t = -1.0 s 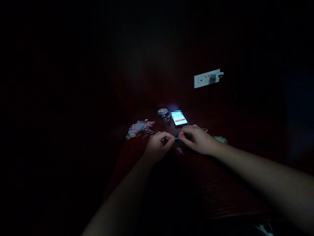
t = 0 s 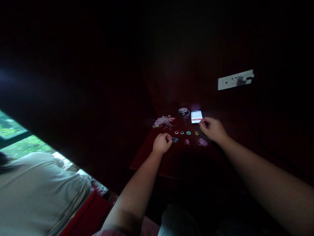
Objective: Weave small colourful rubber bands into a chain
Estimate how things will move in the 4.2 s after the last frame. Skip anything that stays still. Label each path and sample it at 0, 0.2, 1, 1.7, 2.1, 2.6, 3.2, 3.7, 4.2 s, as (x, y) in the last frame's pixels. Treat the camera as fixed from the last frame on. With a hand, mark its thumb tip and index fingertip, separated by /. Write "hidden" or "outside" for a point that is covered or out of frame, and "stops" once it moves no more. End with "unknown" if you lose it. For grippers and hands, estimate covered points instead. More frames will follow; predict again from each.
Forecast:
small blue rubber band: hidden hidden hidden hidden hidden hidden (171, 129) (171, 128) (178, 129)
left hand: (170, 139)/(171, 140) (171, 142)/(172, 142) (177, 143)/(180, 137) (167, 134)/(169, 130) (170, 131)/(172, 130) (168, 131)/(170, 132) (167, 131)/(169, 130) (168, 130)/(171, 129) (176, 130)/(177, 126)
right hand: (201, 124)/(202, 127) (200, 124)/(201, 127) (196, 126)/(197, 129) (195, 127)/(196, 130) (194, 127)/(196, 130) (197, 128)/(198, 131) (197, 128)/(199, 131) (194, 131)/(195, 134) (191, 134)/(191, 135)

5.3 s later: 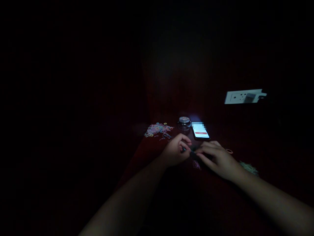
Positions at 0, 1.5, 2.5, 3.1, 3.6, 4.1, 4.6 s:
small blue rubber band: (193, 151) (180, 151) (180, 154) (182, 163) (180, 158) hidden hidden
left hand: (190, 152)/(190, 143) (183, 147)/(180, 145) (178, 154)/(181, 153) (176, 162)/(186, 167) (175, 157)/(181, 157) (157, 141)/(158, 137) (159, 139)/(158, 141)
right hand: (198, 155)/(196, 156) (200, 154)/(197, 153) (199, 154)/(198, 154) (199, 154)/(198, 154) (199, 155)/(197, 154) (201, 153)/(200, 154) (203, 151)/(201, 154)

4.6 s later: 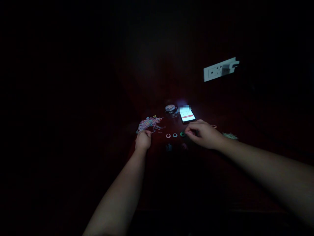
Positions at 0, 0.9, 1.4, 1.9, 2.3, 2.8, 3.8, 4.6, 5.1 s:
small purple rubber band: hidden (182, 133) (183, 133) (184, 133) (183, 134) (182, 134) (183, 133) (184, 135) (197, 132)
left hand: (150, 132)/(150, 134) (179, 133)/(178, 134) (180, 133)/(179, 135) (182, 134)/(179, 137) (181, 135)/(179, 138) (180, 137)/(179, 138) (181, 138)/(179, 139) (182, 139)/(180, 140) (178, 136)/(176, 138)
right hand: (188, 133)/(187, 136) (185, 133)/(185, 134) (186, 134)/(187, 136) (186, 133)/(188, 136) (186, 134)/(188, 137) (185, 134)/(188, 137) (186, 134)/(186, 135) (188, 133)/(188, 135) (197, 131)/(198, 133)

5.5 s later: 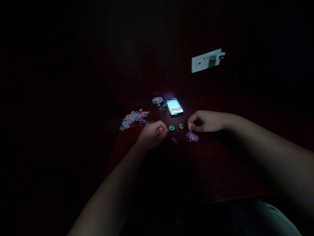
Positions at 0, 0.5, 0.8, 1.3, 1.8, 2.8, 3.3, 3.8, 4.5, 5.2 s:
small pink rubber band: hidden hidden hidden hidden (149, 128) (173, 129) stops
left hand: (166, 131)/(165, 133) (166, 131)/(164, 132) (163, 129)/(162, 131) (141, 129)/(143, 125) (147, 127)/(147, 129) (170, 131)/(172, 128) (170, 131)/(171, 129) (170, 130)/(171, 128) (170, 131)/(171, 128) (169, 132)/(171, 131)
right hand: (192, 132)/(193, 133) (193, 133)/(191, 135) (192, 129)/(189, 131) (185, 127)/(184, 129) (181, 130)/(180, 133) (176, 130)/(176, 131) stops

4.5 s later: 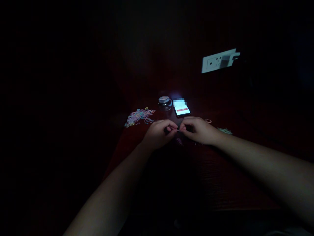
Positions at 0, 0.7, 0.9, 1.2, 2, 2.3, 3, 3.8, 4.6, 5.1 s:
small pink rubber band: (179, 130) (179, 130) (179, 129) (179, 129) (179, 131) (178, 135) (179, 137) hidden hidden hidden
left hand: (175, 131)/(177, 129) (175, 132)/(176, 132) (176, 131)/(176, 132) (176, 131)/(176, 131) (176, 131)/(175, 132) (175, 133)/(177, 134) (174, 137)/(179, 135) (160, 125)/(163, 125) (150, 127)/(149, 117) (151, 127)/(151, 121)
right hand: (183, 131)/(182, 133) (183, 131)/(183, 132) (183, 130)/(184, 132) (184, 130)/(184, 131) (183, 132)/(184, 134) (186, 128)/(186, 129) (184, 129)/(184, 130) (184, 124)/(186, 128) stops

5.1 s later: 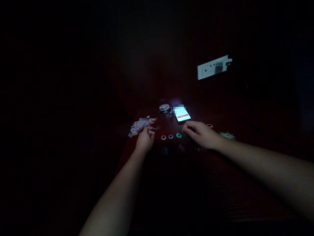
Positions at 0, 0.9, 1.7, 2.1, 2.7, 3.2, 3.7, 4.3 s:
small pale blue rubber band: hidden (179, 134) (180, 132) (180, 133) (180, 134) (180, 134) (180, 134) (173, 136)
left hand: (153, 136)/(153, 129) (178, 133)/(172, 130) (179, 133)/(173, 131) (179, 136)/(176, 131) (178, 135)/(176, 132) (178, 135)/(175, 134) (178, 136)/(173, 134) (170, 139)/(177, 131)
right hand: (184, 130)/(185, 135) (182, 138)/(183, 137) (185, 133)/(184, 134) (184, 133)/(184, 135) (185, 133)/(185, 134) (184, 134)/(185, 136) (184, 133)/(185, 136) (184, 136)/(183, 140)

